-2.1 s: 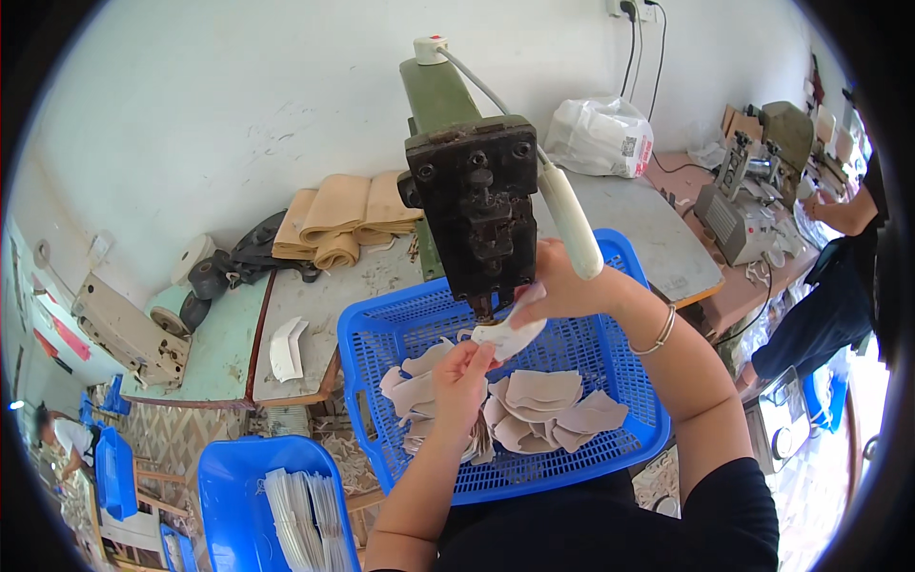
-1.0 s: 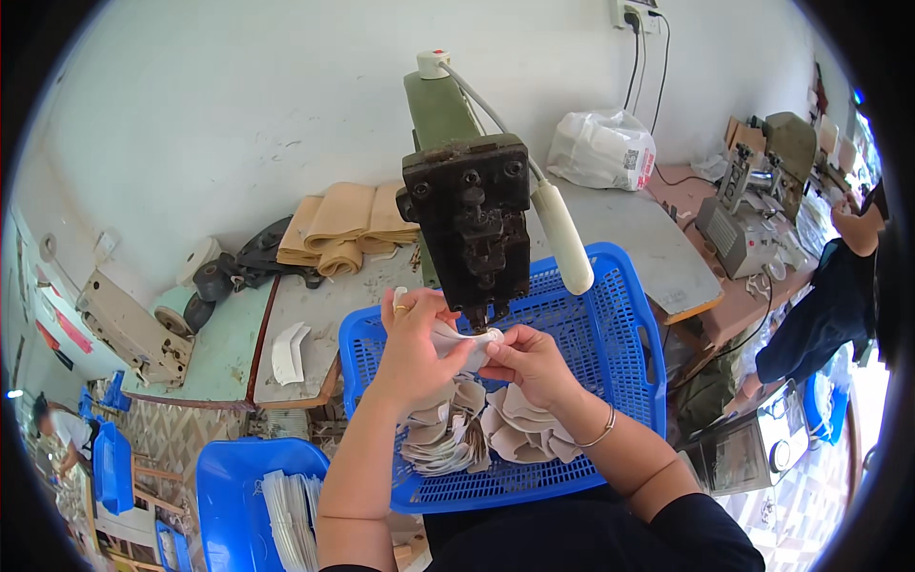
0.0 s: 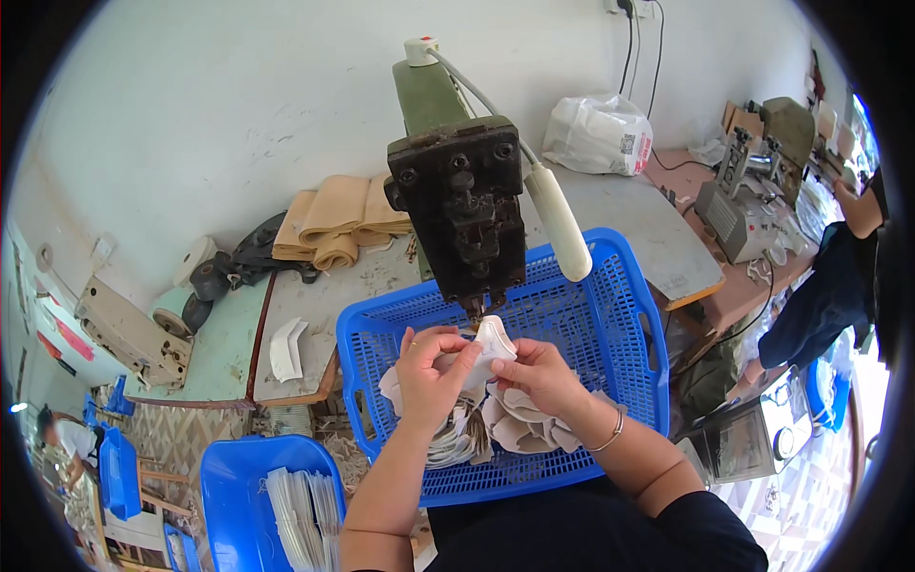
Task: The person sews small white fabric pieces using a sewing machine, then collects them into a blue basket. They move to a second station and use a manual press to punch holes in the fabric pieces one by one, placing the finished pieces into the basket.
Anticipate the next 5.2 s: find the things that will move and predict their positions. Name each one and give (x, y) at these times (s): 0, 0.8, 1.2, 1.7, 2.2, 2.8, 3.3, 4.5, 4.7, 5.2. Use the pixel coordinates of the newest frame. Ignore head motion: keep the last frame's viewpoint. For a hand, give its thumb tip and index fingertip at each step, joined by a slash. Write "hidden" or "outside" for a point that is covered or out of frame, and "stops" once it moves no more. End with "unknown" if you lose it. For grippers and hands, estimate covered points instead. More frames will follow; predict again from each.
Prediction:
small white fabric piece with beige back: (489, 347) (493, 354) (507, 345) (499, 343) (470, 353) (369, 350) (280, 350) (505, 333) stops
left hand: (477, 351)/(464, 350) (478, 345)/(473, 345) (486, 338)/(485, 343) (472, 339)/(472, 343) (441, 349)/(441, 348) (374, 376)/(358, 362) (260, 330)/(270, 318) (484, 339)/(478, 342) (483, 335)/(477, 343) (477, 335)/(473, 343)
right hand: (495, 361)/(491, 357) (514, 348)/(506, 347) (524, 353)/(520, 356) (518, 344)/(515, 343) (488, 357)/(486, 354) (520, 382)/(518, 364) (559, 401)/(558, 374) (512, 341)/(510, 334) (512, 334)/(510, 328) (510, 331)/(508, 326)

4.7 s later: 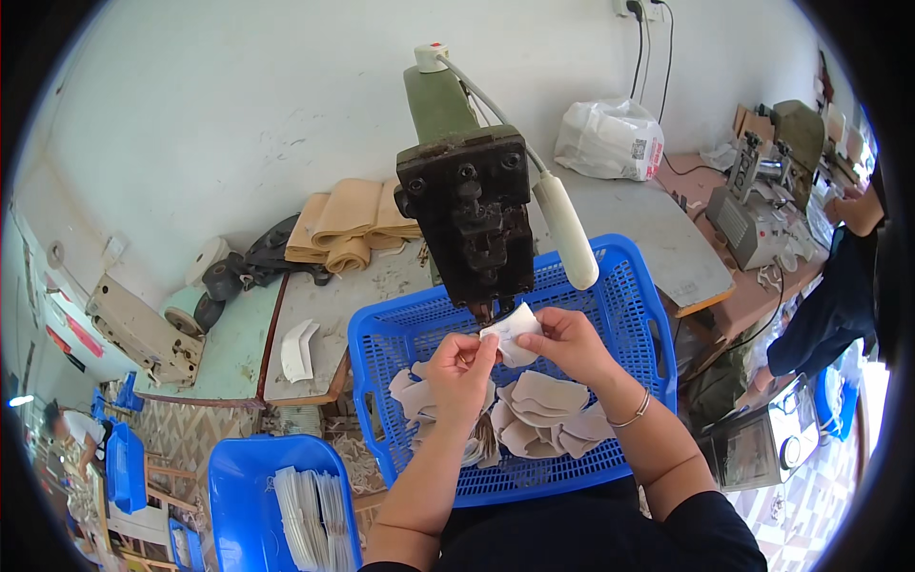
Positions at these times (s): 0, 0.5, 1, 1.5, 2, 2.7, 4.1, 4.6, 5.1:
small white fabric piece with beige back: (512, 335) (512, 338) (480, 359) (306, 343) (299, 349) stops
small white fabric piece with beige back: hidden hidden hidden (548, 393) (521, 402) (524, 396) (514, 372) (518, 342) (511, 340)
left hand: (492, 340)/(486, 348) (486, 340)/(482, 348) (471, 374)/(467, 364) (289, 327)/(281, 326) (501, 380)/(515, 373) (495, 390)/(483, 373) (450, 477)/(416, 463) (501, 347)/(498, 348) (494, 344)/(492, 349)
right hand: (521, 339)/(520, 334) (519, 336)/(517, 331) (497, 374)/(498, 362) (568, 403)/(568, 372) (542, 393)/(532, 389) (534, 393)/(534, 382) (524, 367)/(522, 357) (537, 339)/(537, 343) (529, 330)/(531, 335)

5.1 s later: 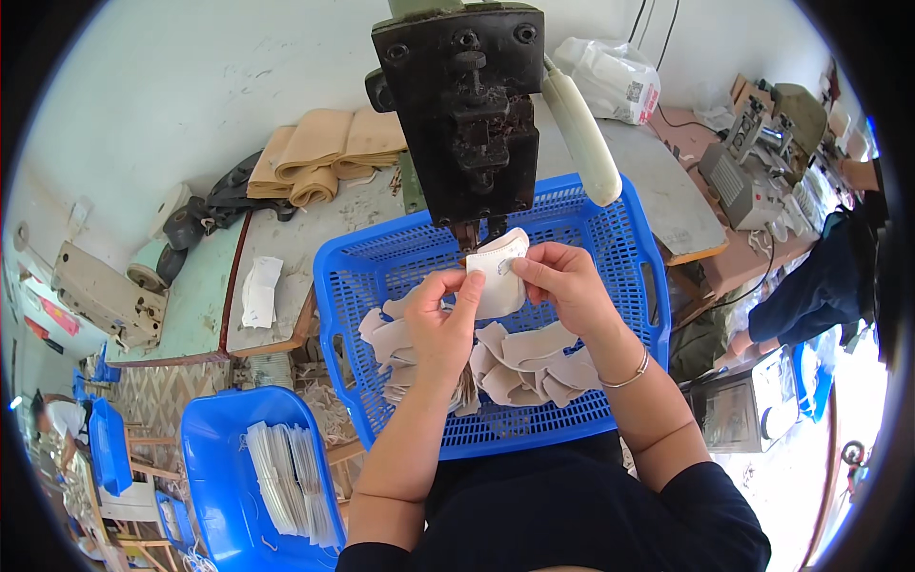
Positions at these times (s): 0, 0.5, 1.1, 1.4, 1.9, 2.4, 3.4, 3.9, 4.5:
small white fabric piece with beige back: (496, 275) (462, 285) (479, 296) (485, 285) (492, 282) (504, 271) (460, 279) (453, 267) (470, 286)
left hand: (477, 278)/(474, 284) (437, 278)/(439, 282) (469, 283)/(467, 281) (474, 276)/(473, 281) (469, 281)/(473, 282) (477, 284)/(484, 280) (466, 283)/(443, 267) (450, 270)/(428, 240) (461, 287)/(447, 282)
right hand: (517, 263)/(518, 270) (483, 273)/(486, 282) (490, 290)/(488, 286) (501, 294)/(500, 284) (509, 286)/(507, 272) (517, 269)/(515, 252) (488, 284)/(492, 286) (474, 279)/(479, 286) (481, 272)/(485, 277)

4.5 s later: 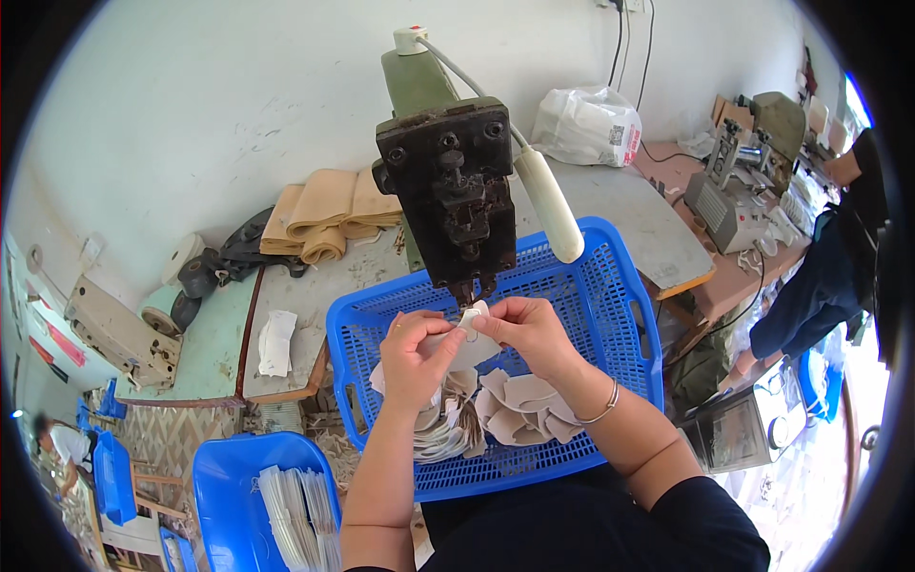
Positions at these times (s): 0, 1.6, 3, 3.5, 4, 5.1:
small white fabric piece with beige back: (469, 336) (473, 336) (284, 335) stops
small white fabric piece with beige back: hidden hidden (522, 385) (489, 393) (480, 353) (490, 334)
left hand: (461, 337)/(449, 334) (441, 327)/(445, 331) (266, 319)/(262, 323) (475, 363)/(487, 358) (471, 376)/(477, 369) (469, 329)/(472, 331)
right hand: (479, 323)/(483, 327) (484, 315)/(490, 321) (547, 388)/(539, 370) (512, 377)/(501, 377) (514, 362)/(506, 353) (506, 308)/(503, 312)

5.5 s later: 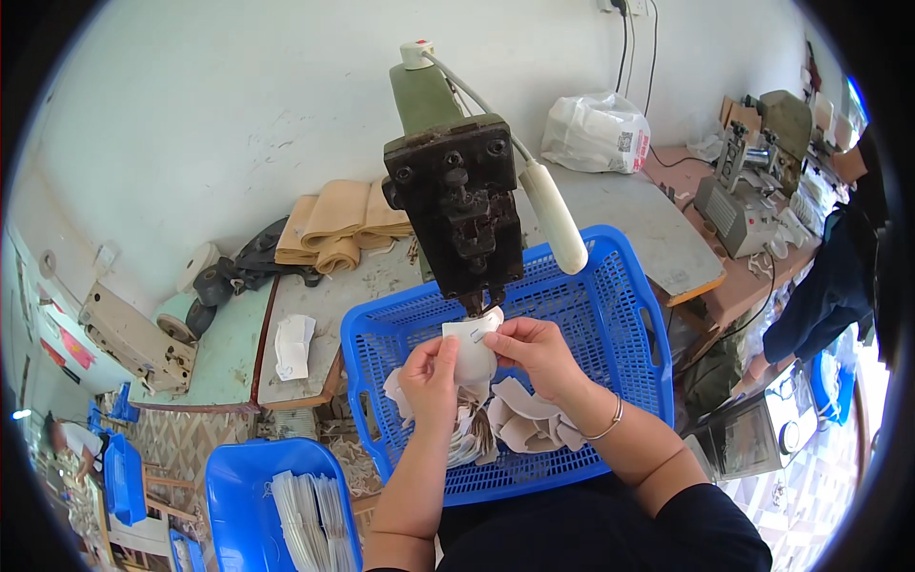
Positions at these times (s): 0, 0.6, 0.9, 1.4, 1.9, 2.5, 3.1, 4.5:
small white fabric piece with beige back: (473, 347) (493, 350) (499, 343) (495, 346) (497, 344) (507, 337) (499, 359) (473, 339)
left hand: (450, 342)/(452, 341) (476, 341)/(470, 342) (482, 338)/(480, 343) (475, 341)/(474, 346) (476, 343)/(476, 347) (487, 343)/(485, 342) (478, 365)/(469, 350) (465, 341)/(450, 334)
right hand: (491, 336)/(491, 340) (497, 343)/(494, 338) (510, 348)/(507, 335) (505, 346)/(501, 334) (507, 341)/(506, 329) (511, 330)/(509, 318) (518, 370)/(514, 344) (493, 332)/(499, 335)

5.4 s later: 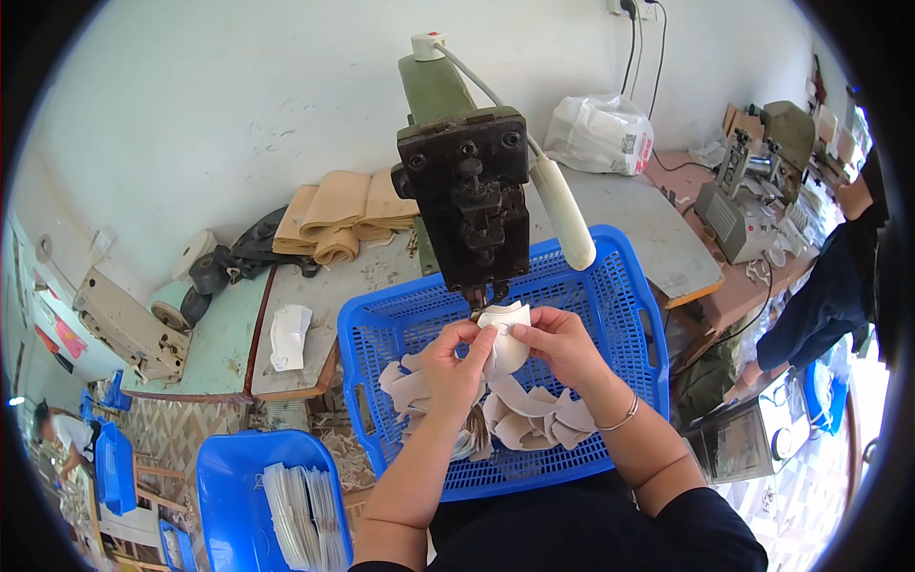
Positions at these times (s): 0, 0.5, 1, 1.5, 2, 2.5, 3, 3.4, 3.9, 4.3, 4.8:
small white fabric piece with beige back: (289, 337) (289, 337) (289, 337) (289, 337) (289, 337) (289, 337) (289, 337) (289, 337) (285, 353) (261, 318) hidden
small white fabric piece with beige back: (505, 336) (513, 328) (486, 339) (463, 356) (296, 331) (325, 338) (427, 377) (377, 346) (322, 310) (275, 309) (273, 305)
small white fabric piece with beige back: hidden hidden hidden hidden (516, 391) (484, 363) (535, 361) (529, 380) (519, 389) (528, 390) (507, 348)
left hand: (489, 333)/(484, 337) (491, 329)/(490, 337) (459, 332)/(461, 337) (460, 370)/(453, 356) (284, 316)/(268, 312) (451, 353)/(454, 344) (433, 393)/(411, 364) (391, 385)/(384, 370) (333, 333)/(321, 325) (285, 318)/(265, 302) (481, 350)/(481, 348)
right hand: (519, 327)/(514, 325) (521, 314)/(518, 313) (496, 325)/(499, 325) (480, 355)/(482, 350) (535, 414)/(536, 401) (517, 388)/(507, 382) (546, 372)/(539, 365) (540, 382)/(537, 382) (532, 394)/(528, 393) (538, 394)/(534, 391) (520, 363)/(514, 353)

